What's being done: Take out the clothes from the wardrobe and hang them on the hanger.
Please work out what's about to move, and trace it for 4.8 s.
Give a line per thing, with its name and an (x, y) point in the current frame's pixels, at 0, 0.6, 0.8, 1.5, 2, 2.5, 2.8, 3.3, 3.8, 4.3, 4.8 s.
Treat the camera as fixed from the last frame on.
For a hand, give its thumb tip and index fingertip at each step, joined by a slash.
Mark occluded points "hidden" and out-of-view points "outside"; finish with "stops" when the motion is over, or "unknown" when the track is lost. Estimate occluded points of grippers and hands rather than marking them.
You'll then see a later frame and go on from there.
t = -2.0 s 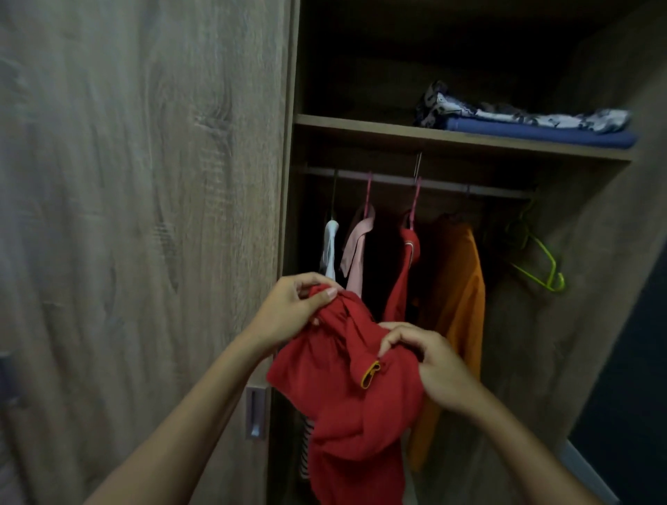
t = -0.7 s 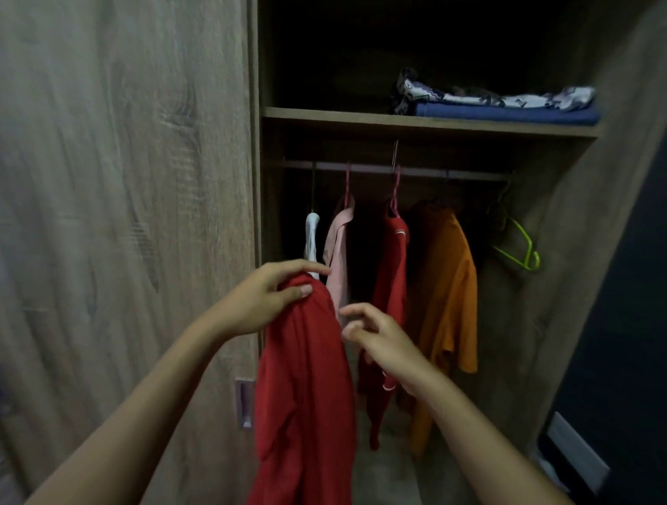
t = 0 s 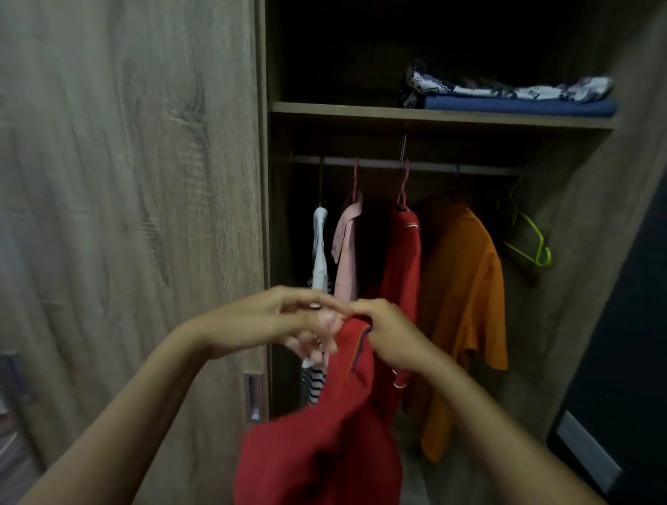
red polo shirt with yellow-trimmed collar: (328, 437) (382, 429) (356, 425) (394, 389) (427, 306) (439, 285) (438, 292) (437, 303) (439, 325) (410, 370) (371, 416)
lime green plastic hanger: (524, 229) (524, 229) (524, 229) (524, 229) (524, 229) (497, 206) (501, 207) (508, 206) (490, 227) (476, 232) (406, 345)
left hand: (331, 320)/(354, 311) (361, 319)/(366, 331) (369, 308)/(378, 306) (400, 281)/(402, 288) (419, 259)/(422, 254) (422, 248)/(428, 240) (426, 245)/(426, 242) (426, 242)/(424, 240) (427, 246)/(422, 249) (400, 268)/(398, 269) (365, 277)/(366, 297)
right hand: (363, 333)/(334, 331) (437, 354)/(396, 339) (403, 331)/(414, 315) (472, 325)/(459, 312) (507, 216)/(513, 204) (485, 202)/(486, 202) (487, 191)/(490, 192) (491, 186)/(488, 191) (479, 193)/(484, 216) (494, 212)/(482, 239) (440, 329)/(430, 351)

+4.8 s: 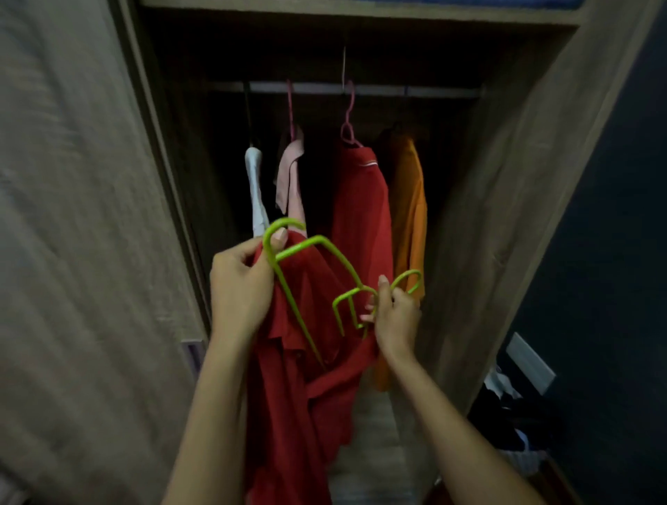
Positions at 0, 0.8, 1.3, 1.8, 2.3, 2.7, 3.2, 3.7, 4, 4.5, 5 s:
red polo shirt with yellow-trimmed collar: (297, 385) (304, 412) (296, 432) (337, 418) (352, 437) (398, 442) (455, 382) (465, 345) (454, 333) (446, 262) (426, 263)
lime green plastic hanger: (339, 302) (294, 348) (310, 340) (366, 300) (396, 312) (455, 294) (536, 285) (520, 237) (492, 187) (466, 99) (441, 115)
orange shirt: (409, 229) (409, 229) (409, 229) (409, 229) (409, 229) (409, 229) (409, 229) (430, 243) (396, 232) (398, 233) (387, 223)
left hand: (283, 229)/(290, 251) (276, 272)/(275, 271) (274, 342)/(273, 351) (315, 336)/(320, 320) (341, 362)/(347, 358) (407, 380)/(416, 350) (432, 223)/(452, 189) (442, 186)/(456, 175) (374, 207)/(384, 206) (393, 196)/(391, 191) (383, 191)/(379, 192)
right hand: (385, 278)/(374, 302) (308, 300)/(319, 306) (314, 281)/(331, 299) (353, 278)/(361, 262) (360, 319)/(408, 293) (420, 329)/(434, 302) (523, 349)/(530, 302) (514, 289)/(514, 251) (487, 230)/(481, 209) (464, 130)/(459, 129) (436, 140)/(436, 138)

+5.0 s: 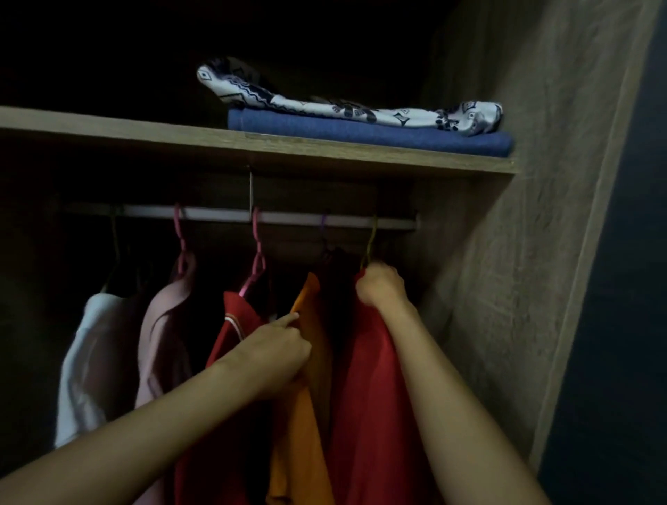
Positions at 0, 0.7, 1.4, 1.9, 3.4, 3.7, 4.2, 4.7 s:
red polo shirt with yellow-trimmed collar: (377, 416) outside outside outside hidden hidden hidden hidden
lime green plastic hanger: (368, 255) (347, 269) hidden hidden hidden hidden hidden hidden
orange shirt: (302, 401) (274, 479) (274, 479) (274, 479) hidden hidden hidden hidden
wooden sliding wardrobe door: hidden hidden hidden hidden (265, 485) (321, 465) (312, 460) outside
left hand: (293, 356)/(291, 352) (206, 349)/(236, 291) outside outside (394, 453)/(388, 365) (432, 451)/(426, 364) (427, 446)/(418, 359) outside/(354, 413)
right hand: (365, 284)/(367, 277) (293, 328)/(321, 282) outside outside outside/(451, 504) outside/(475, 498) outside/(471, 495) outside

